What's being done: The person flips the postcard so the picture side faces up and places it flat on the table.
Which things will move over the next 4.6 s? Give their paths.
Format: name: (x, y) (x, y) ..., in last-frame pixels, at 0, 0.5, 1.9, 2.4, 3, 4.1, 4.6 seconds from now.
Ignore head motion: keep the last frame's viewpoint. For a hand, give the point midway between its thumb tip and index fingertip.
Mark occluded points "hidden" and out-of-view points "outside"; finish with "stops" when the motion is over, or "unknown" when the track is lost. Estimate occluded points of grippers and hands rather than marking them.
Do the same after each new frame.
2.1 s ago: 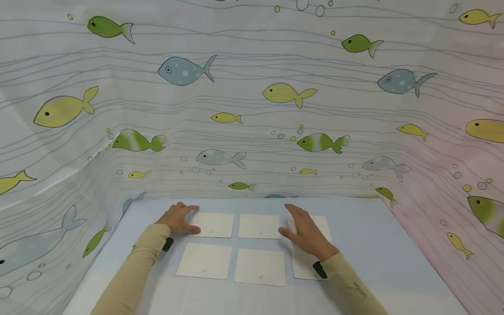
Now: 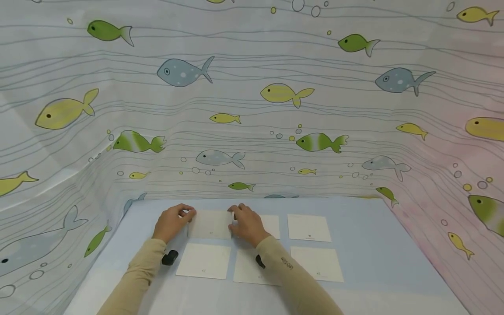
left hand: (189, 211) (186, 214) (188, 241) (189, 234) (192, 229) (235, 222) (238, 223)
right hand: (223, 220) (222, 218) (221, 242) (222, 237) (224, 232) (266, 222) (272, 221)

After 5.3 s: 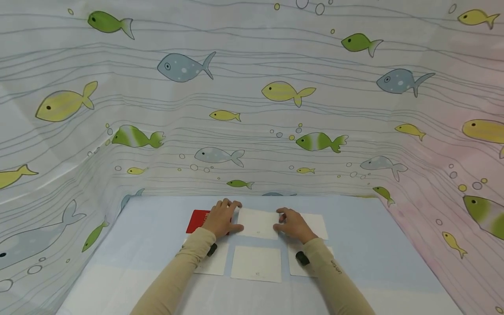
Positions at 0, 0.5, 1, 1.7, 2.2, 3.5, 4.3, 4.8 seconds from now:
left hand: (238, 218) (235, 216) (234, 214) (237, 214) (238, 214) (237, 236) stops
right hand: (271, 220) (271, 220) (271, 221) (273, 220) (273, 217) (270, 237) stops

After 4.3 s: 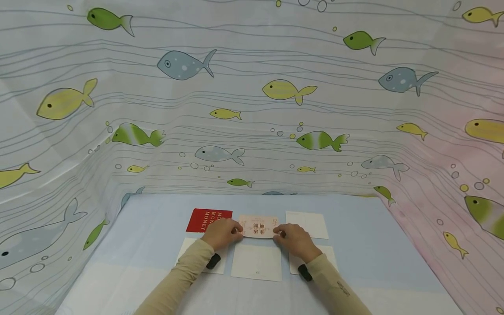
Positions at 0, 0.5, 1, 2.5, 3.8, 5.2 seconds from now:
left hand: (237, 236) (238, 233) (238, 233) (284, 220) (287, 224) (284, 217)
right hand: (270, 237) (269, 235) (269, 236) (318, 224) stops

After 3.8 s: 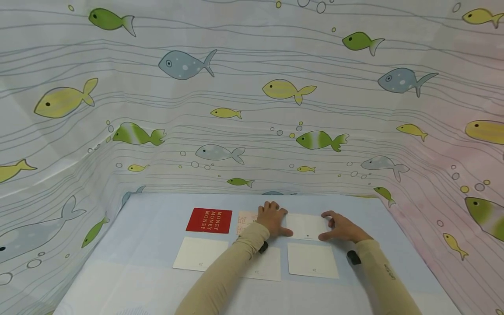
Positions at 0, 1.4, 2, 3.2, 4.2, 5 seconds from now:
left hand: (286, 223) (283, 216) (286, 217) (291, 222) (287, 241) (287, 236)
right hand: (317, 229) (318, 227) (322, 218) (325, 222) (320, 242) (319, 239)

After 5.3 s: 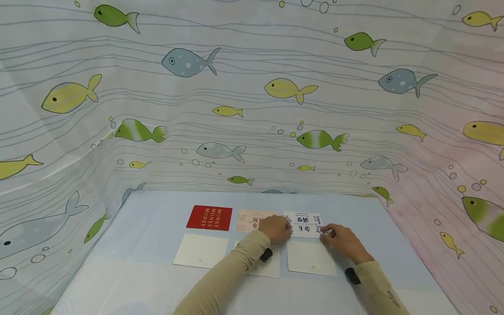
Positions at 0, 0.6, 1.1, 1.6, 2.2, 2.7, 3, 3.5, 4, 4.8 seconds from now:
left hand: (286, 232) (280, 223) (253, 222) (205, 225) (185, 239) (186, 241) (186, 242) (185, 243) (185, 243) (179, 241)
right hand: (318, 237) (316, 228) (299, 218) (286, 211) (266, 212) (234, 235) (221, 245) (219, 248) stops

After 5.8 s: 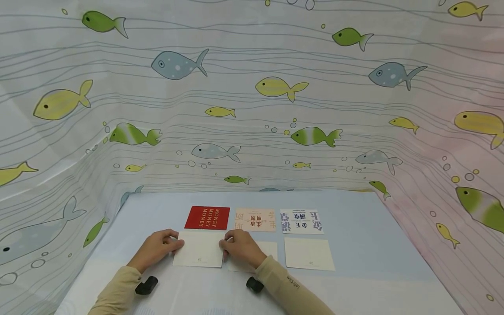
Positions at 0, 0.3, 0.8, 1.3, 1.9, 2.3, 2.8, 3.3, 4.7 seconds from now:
left hand: (176, 242) (176, 240) (173, 237) (172, 242) (173, 264) (173, 268) (174, 264) (175, 262) (185, 249)
right hand: (216, 245) (216, 245) (212, 241) (209, 248) (210, 267) (211, 272) (210, 267) (211, 265) (237, 246)

